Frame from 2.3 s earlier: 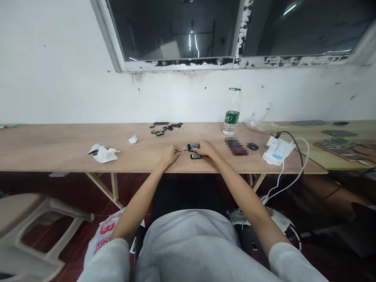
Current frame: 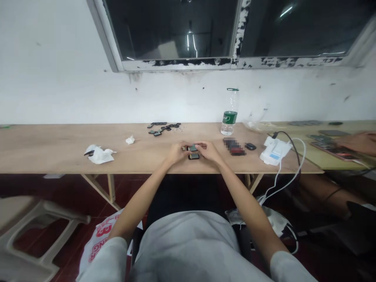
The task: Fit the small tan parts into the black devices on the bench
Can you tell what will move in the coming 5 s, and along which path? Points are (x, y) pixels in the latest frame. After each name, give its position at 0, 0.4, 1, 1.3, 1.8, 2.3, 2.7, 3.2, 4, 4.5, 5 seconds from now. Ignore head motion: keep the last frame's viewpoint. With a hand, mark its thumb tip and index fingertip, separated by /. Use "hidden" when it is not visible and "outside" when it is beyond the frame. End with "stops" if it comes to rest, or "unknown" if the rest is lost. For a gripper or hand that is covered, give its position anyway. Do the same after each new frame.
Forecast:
black device with gray-green face: (185, 148) (185, 148) (185, 148) (185, 148) (185, 148) (185, 148) (185, 148) (190, 145) (196, 140) (193, 143) (193, 145)
small tan part: hidden hidden hidden hidden hidden hidden (184, 150) (183, 147) (190, 140) (188, 143) hidden
right hand: (196, 146)/(193, 145) (206, 142)/(202, 141) (203, 144)/(205, 140) (200, 141)/(201, 140) (199, 143)/(200, 142) (200, 143)/(199, 140) (205, 143)/(204, 143) (192, 145)/(194, 146) (194, 138)/(195, 141) (192, 142)/(192, 142) (197, 141)/(197, 144)

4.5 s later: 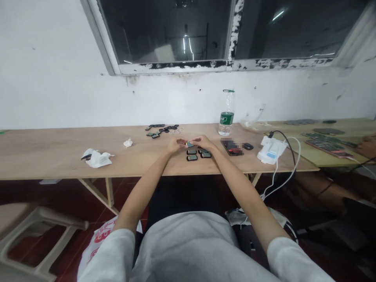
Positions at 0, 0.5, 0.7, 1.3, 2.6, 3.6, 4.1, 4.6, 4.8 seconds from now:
small tan part: hidden hidden hidden hidden (195, 141) (194, 142) (188, 138) (183, 145) (182, 146)
left hand: (188, 147)/(187, 142) (189, 149)/(190, 146) (189, 146)/(190, 144) (178, 141)/(178, 142) (190, 139)/(189, 140) (194, 143)/(196, 143) (188, 138)/(189, 138) (183, 147)/(183, 146) (182, 147)/(183, 146)
right hand: (190, 143)/(189, 143) (195, 142)/(195, 145) (201, 142)/(198, 141) (203, 145)/(203, 145) (199, 141)/(199, 139) (198, 141)/(198, 140) (202, 141)/(200, 140) (204, 144)/(201, 144) (204, 144)/(202, 144)

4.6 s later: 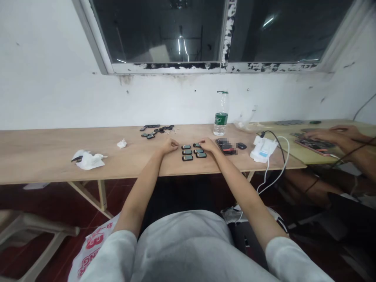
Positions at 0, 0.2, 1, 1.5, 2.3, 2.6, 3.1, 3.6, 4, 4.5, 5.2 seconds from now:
black device with gray-green face: (186, 146) (186, 146) (187, 147) (191, 141) (192, 141) (192, 141) (189, 144) (187, 146) stops
small tan part: hidden hidden hidden (187, 141) (189, 142) (189, 140) (174, 137) (174, 146) hidden hidden hidden
left hand: (178, 147)/(178, 147) (177, 148)/(178, 146) (185, 149)/(186, 146) (189, 144)/(190, 141) (188, 145)/(190, 142) (188, 144)/(191, 142) (174, 137)/(176, 138) (177, 147)/(175, 147) (180, 149)/(179, 147) (178, 150)/(177, 148) (189, 144)/(189, 143)
right hand: (199, 144)/(197, 144) (199, 144)/(197, 144) (199, 142)/(196, 143) (191, 142)/(189, 140) (191, 142)/(191, 141) (191, 141)/(191, 141) (190, 143)/(190, 142) (190, 142)/(189, 144) (197, 140)/(195, 141) (200, 151)/(200, 150) (194, 145)/(196, 143)

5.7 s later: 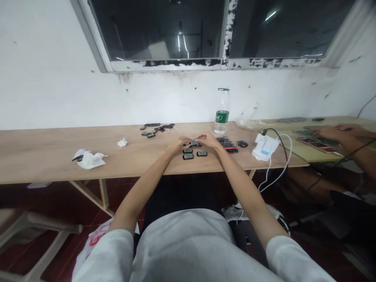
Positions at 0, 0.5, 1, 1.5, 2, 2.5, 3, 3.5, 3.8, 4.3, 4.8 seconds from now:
black device with gray-green face: (202, 154) (202, 154) (202, 154) (202, 154) (202, 154) (199, 153) (196, 147) (198, 146) (197, 146) (203, 151) hidden
small tan part: (191, 143) (191, 143) (170, 141) (172, 146) hidden hidden hidden hidden hidden (171, 146) (171, 146)
left hand: (191, 145)/(193, 143) (192, 146)/(192, 143) (173, 141)/(171, 142) (176, 149)/(174, 146) (186, 146)/(184, 146) (194, 151)/(194, 152) (192, 150)/(197, 149) (191, 151)/(195, 150) (191, 150)/(194, 149) (172, 148)/(173, 144) (173, 149)/(172, 146)
right hand: (194, 141)/(196, 140) (194, 141)/(197, 140) (200, 144)/(201, 144) (200, 146)/(202, 146) (203, 149)/(203, 147) (200, 152)/(202, 150) (197, 146)/(198, 145) (197, 146)/(198, 145) (196, 146)/(198, 145) (206, 148)/(205, 149) (190, 158)/(187, 158)

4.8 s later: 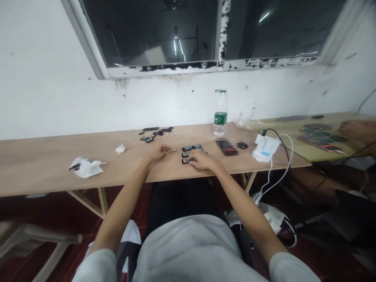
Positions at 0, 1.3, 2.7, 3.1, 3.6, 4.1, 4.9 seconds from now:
small tan part: hidden (184, 158) (167, 154) hidden hidden hidden hidden
left hand: (172, 154)/(171, 150) (183, 161)/(186, 160) (168, 152)/(168, 153) (176, 158)/(176, 159) (186, 163)/(188, 158) (181, 159)/(183, 156) (179, 157)/(182, 154)
right hand: (189, 163)/(187, 162) (189, 156)/(186, 155) (192, 157)/(189, 156) (193, 154)/(189, 150) (192, 150)/(192, 147) (187, 155)/(187, 152) (186, 153)/(186, 150)

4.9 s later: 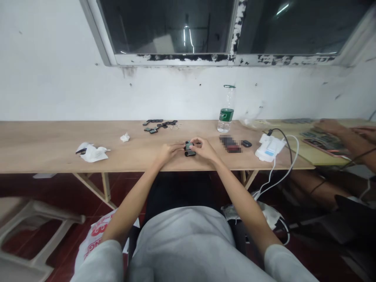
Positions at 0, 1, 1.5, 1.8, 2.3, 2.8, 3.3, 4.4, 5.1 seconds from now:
black device with gray-green face: hidden hidden (206, 149) (206, 149) (204, 149) (204, 149) (193, 145) (189, 148) (204, 150)
small tan part: (184, 146) (174, 149) (175, 149) (175, 149) (175, 149) (175, 149) hidden hidden hidden
small tan part: hidden hidden (172, 149) (172, 149) (171, 148) (176, 146) (183, 143) (185, 147) (200, 151)
left hand: (183, 149)/(186, 147) (174, 150)/(175, 145) (167, 147)/(168, 147) (168, 149)/(170, 148) (171, 145)/(169, 145) unknown
right hand: (190, 146)/(190, 144) (199, 144)/(194, 144) (213, 146)/(209, 147) (211, 148)/(207, 148) (206, 149)/(207, 150) (205, 150)/(210, 148) (196, 145)/(197, 144) (190, 148)/(190, 147) (203, 151)/(205, 150)

